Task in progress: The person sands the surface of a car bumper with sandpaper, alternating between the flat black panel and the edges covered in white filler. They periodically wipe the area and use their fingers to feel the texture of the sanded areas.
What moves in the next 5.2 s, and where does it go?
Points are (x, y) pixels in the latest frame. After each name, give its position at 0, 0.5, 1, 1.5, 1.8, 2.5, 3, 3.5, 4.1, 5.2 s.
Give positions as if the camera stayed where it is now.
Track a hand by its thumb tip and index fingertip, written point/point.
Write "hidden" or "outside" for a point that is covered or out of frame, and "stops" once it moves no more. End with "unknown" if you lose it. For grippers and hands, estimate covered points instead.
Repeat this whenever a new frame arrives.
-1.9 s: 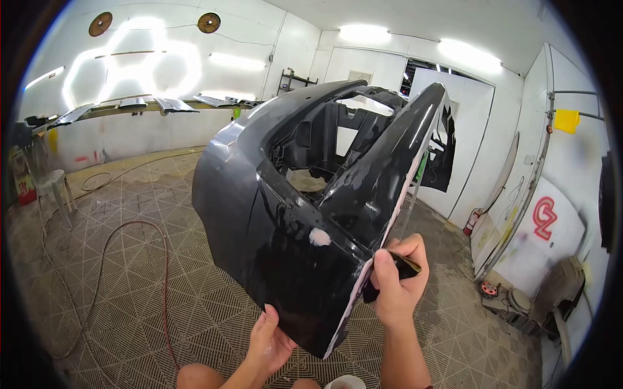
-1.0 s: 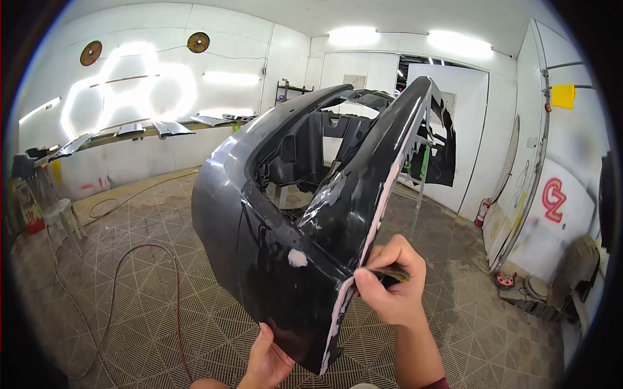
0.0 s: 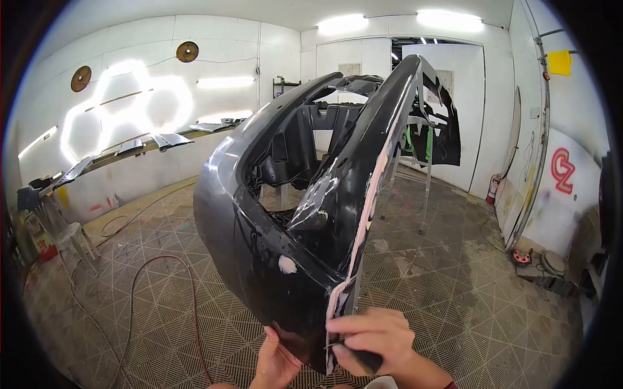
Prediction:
folded black sandpaper: (366, 359) (384, 292) (386, 287) (387, 283) (412, 277) (387, 274) (386, 293) (380, 294) (375, 295) (363, 322)
right hand: (326, 345)/(346, 342) (347, 278)/(362, 280) (349, 271)/(362, 275) (352, 267)/(364, 267) (376, 263)/(386, 257) (349, 270)/(359, 266) (350, 277)/(358, 284) (336, 284)/(351, 289) (333, 283)/(347, 291) (326, 292)/(343, 303)

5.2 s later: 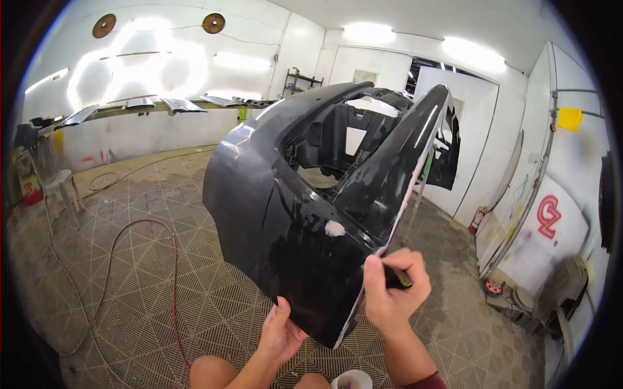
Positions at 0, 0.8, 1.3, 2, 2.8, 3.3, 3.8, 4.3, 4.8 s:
folded black sandpaper: (396, 277) (393, 282) (406, 260) (406, 264) (381, 308) (413, 248) (401, 268) (408, 250) (400, 271)
right hand: (370, 251)/(382, 262) (369, 253)/(382, 263) (375, 245)/(388, 256) (377, 242)/(389, 254) (357, 278)/(372, 285) (378, 244)/(407, 229) (363, 273)/(398, 248) (373, 252)/(402, 230) (366, 277)/(400, 251)

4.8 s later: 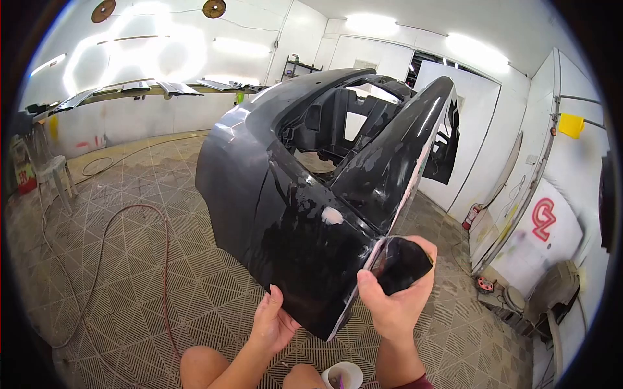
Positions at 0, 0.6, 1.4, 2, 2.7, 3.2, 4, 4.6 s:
folded black sandpaper: (402, 265) (409, 251) (424, 238) (417, 234) (414, 243) (429, 237) (425, 246) (415, 232)
right hand: (365, 269)/(402, 242) (382, 232)/(392, 237) (398, 225)/(407, 224) (391, 221)/(399, 228) (388, 228)/(396, 237) (406, 224)/(419, 222) (416, 235)/(416, 228) (398, 227)/(397, 222)

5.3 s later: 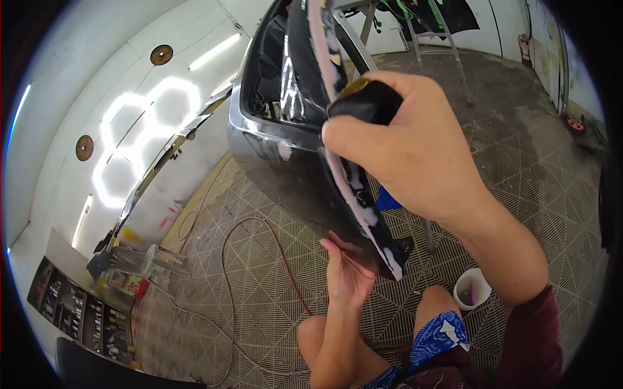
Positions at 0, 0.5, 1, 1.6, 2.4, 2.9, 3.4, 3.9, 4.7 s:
folded black sandpaper: (367, 102) (373, 95) (375, 102) (370, 99) (409, 86) (398, 116) (431, 121) (444, 181) (405, 268)
left hand: (319, 241)/(343, 218) (324, 239)/(348, 218) (323, 239)/(347, 214) (322, 239)/(348, 216) (321, 241)/(346, 217) (321, 240)/(343, 219) (321, 241)/(343, 219) (322, 242)/(344, 219) (322, 251)/(352, 232)
right hand: (336, 126)/(347, 125) (342, 126)/(346, 128) (338, 125)/(350, 128) (336, 130)/(351, 124) (360, 93)/(376, 98) (353, 125)/(374, 123) (390, 119)/(405, 121) (393, 177)/(412, 162) (390, 262)/(405, 241)

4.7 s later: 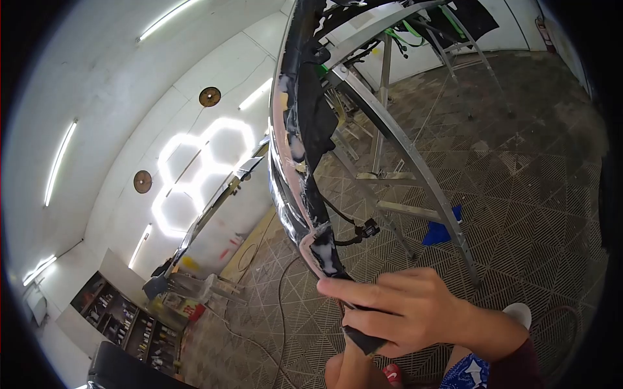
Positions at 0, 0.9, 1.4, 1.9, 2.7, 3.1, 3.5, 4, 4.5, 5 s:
folded black sandpaper: (363, 336) (337, 273) (343, 277) (343, 279) (347, 286) (339, 267) (352, 288) (343, 270) (385, 329) (347, 295)
left hand: (343, 299)/(370, 284) (335, 289)/(361, 268) (340, 288)/(361, 269) (338, 289)/(359, 273) (330, 287)/(352, 277) (331, 288)/(353, 276) (332, 290)/(354, 275) (332, 292)/(356, 276) (337, 291)/(358, 276) (331, 295)/(355, 279)
right hand: (353, 328)/(365, 315) (333, 272)/(304, 246) (357, 264)/(318, 234) (361, 274)/(314, 236) (350, 275)/(332, 235) (353, 261)/(311, 227) (365, 271)/(321, 242) (355, 271)/(312, 241) (381, 317)/(380, 298) (335, 280)/(335, 280)

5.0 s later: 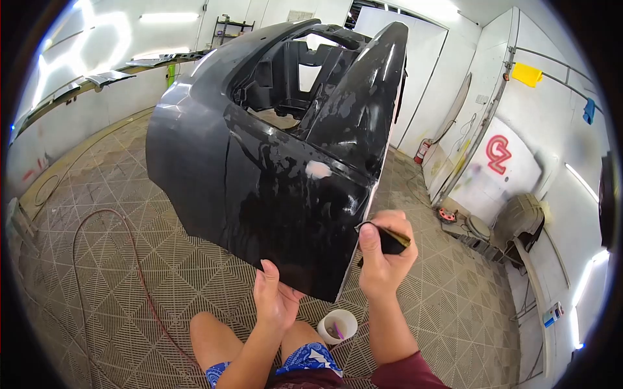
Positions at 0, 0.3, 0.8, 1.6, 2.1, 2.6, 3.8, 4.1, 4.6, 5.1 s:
folded black sandpaper: (389, 239) (395, 224) (369, 319) (319, 303) (338, 238) (377, 175) (392, 145) hidden hidden hidden
left hand: (262, 260)/(286, 247) (262, 261)/(284, 247) (262, 259)/(284, 248) (264, 261)/(285, 248) (266, 258)/(285, 241) (264, 260)/(281, 243) (263, 257)/(280, 240) (264, 260)/(283, 249) (266, 262)/(292, 248) (272, 264)/(301, 247)
right hand: (355, 232)/(366, 230) (362, 212)/(370, 211) (351, 300)/(359, 295) (315, 303)/(337, 278) (338, 254)/(371, 215) (378, 196)/(397, 150) (396, 131)/(391, 98) (414, 75)/(414, 43) (415, 66)/(420, 36) (414, 97)/(412, 63)

